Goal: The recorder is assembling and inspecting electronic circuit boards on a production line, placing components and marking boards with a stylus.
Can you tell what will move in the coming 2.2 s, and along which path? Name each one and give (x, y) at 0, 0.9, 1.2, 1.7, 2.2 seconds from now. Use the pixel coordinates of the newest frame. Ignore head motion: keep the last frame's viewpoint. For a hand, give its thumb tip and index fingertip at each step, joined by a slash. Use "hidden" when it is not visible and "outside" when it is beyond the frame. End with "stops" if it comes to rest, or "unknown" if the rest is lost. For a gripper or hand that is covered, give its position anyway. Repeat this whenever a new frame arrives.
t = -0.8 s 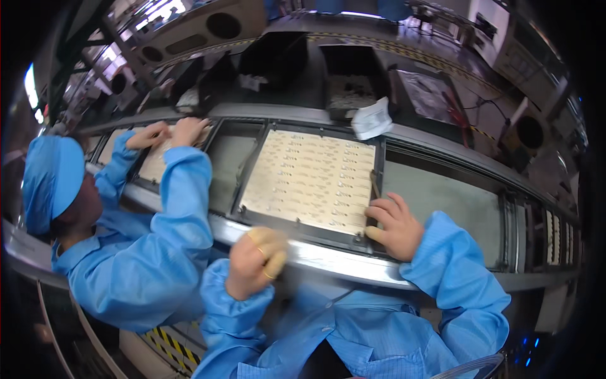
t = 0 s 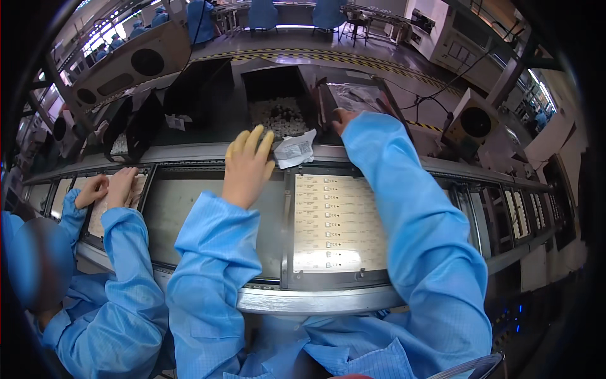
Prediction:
long dark red stick: hidden (352, 111) (392, 166) (394, 209) (394, 211)
left hand: (271, 165)/(273, 138) (263, 136)/(262, 123) (344, 207)/(350, 197) (366, 215)/(381, 181) (372, 218)/(394, 200)
right hand: (336, 126)/(333, 115) (352, 120)/(361, 105) (404, 190)/(401, 164) (394, 240)/(397, 215) (396, 239)/(399, 214)

